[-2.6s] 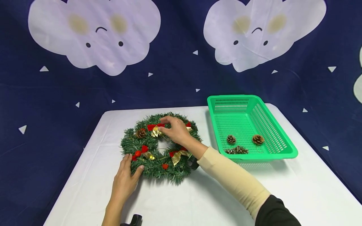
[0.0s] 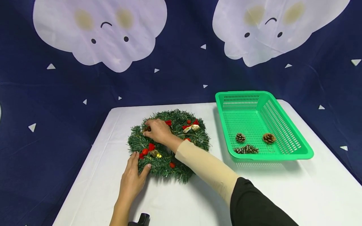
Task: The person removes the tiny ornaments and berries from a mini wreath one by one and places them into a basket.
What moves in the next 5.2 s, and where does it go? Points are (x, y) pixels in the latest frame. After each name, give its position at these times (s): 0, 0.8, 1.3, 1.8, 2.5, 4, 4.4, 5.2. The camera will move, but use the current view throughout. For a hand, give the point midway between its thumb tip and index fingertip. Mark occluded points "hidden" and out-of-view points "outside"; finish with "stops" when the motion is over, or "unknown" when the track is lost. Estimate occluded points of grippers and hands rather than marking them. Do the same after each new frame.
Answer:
small brown pine cone: (147, 129) (147, 130) (147, 129) (148, 127) (151, 123) (184, 118) (197, 119) (225, 119)
right hand: (144, 129) (144, 131) (144, 129) (145, 127) (147, 123) (182, 117) (196, 117) (225, 116)

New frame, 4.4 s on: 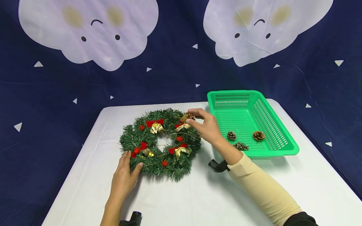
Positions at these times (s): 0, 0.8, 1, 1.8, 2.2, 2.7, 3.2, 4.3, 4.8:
small brown pine cone: (188, 117) (216, 117) (220, 118) (232, 121) (235, 123) (235, 128) (232, 133) (224, 139) (224, 139)
right hand: (187, 116) (215, 115) (220, 115) (232, 119) (235, 121) (236, 126) (233, 130) (228, 127) (219, 129)

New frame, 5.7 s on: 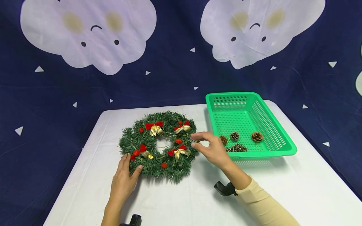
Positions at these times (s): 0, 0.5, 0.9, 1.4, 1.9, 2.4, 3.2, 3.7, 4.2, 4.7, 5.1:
small red berry ornament: (163, 166) (163, 166) (163, 166) (163, 166) (163, 166) (164, 165) (164, 166) (163, 165) (164, 162) (167, 158) (174, 152)
right hand: (191, 142) (175, 148) (168, 152) (163, 160) (162, 165) (162, 166) (162, 166) (162, 166) (162, 164) (166, 158) (174, 153)

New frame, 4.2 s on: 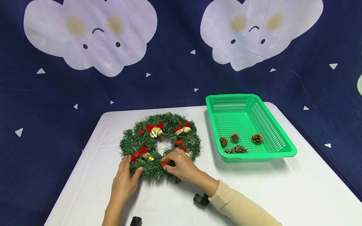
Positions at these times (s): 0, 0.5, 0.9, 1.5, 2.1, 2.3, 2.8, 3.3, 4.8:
small red berry ornament: (164, 164) (168, 159) (175, 154) (193, 145) (208, 138) (213, 135) (225, 132) (229, 131) (232, 134)
right hand: (163, 165) (167, 159) (174, 155) (192, 145) (207, 139) (213, 135) (224, 132) (228, 130) (232, 134)

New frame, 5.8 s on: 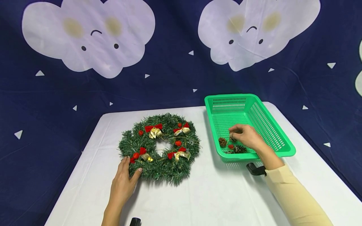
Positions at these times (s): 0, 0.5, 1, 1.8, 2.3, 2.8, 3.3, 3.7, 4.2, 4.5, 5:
right hand: (230, 133) (222, 129) (210, 127) (194, 130) (186, 133) (183, 135) (179, 138) (177, 141) stops

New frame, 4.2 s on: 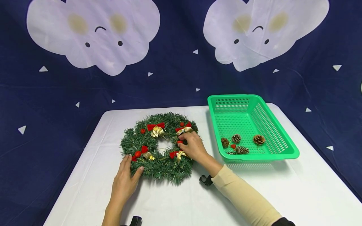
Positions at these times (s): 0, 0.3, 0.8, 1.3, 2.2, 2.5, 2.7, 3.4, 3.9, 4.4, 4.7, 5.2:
small red berry ornament: (180, 143) (180, 142) (180, 143) (182, 140) (193, 135) (197, 133) (208, 129) (226, 128) (231, 128) (235, 133) (236, 135) (238, 137)
right hand: (179, 141) (179, 142) (179, 142) (181, 139) (192, 135) (198, 133) (208, 129) (225, 127) (231, 128) (235, 132) (236, 135) (238, 138)

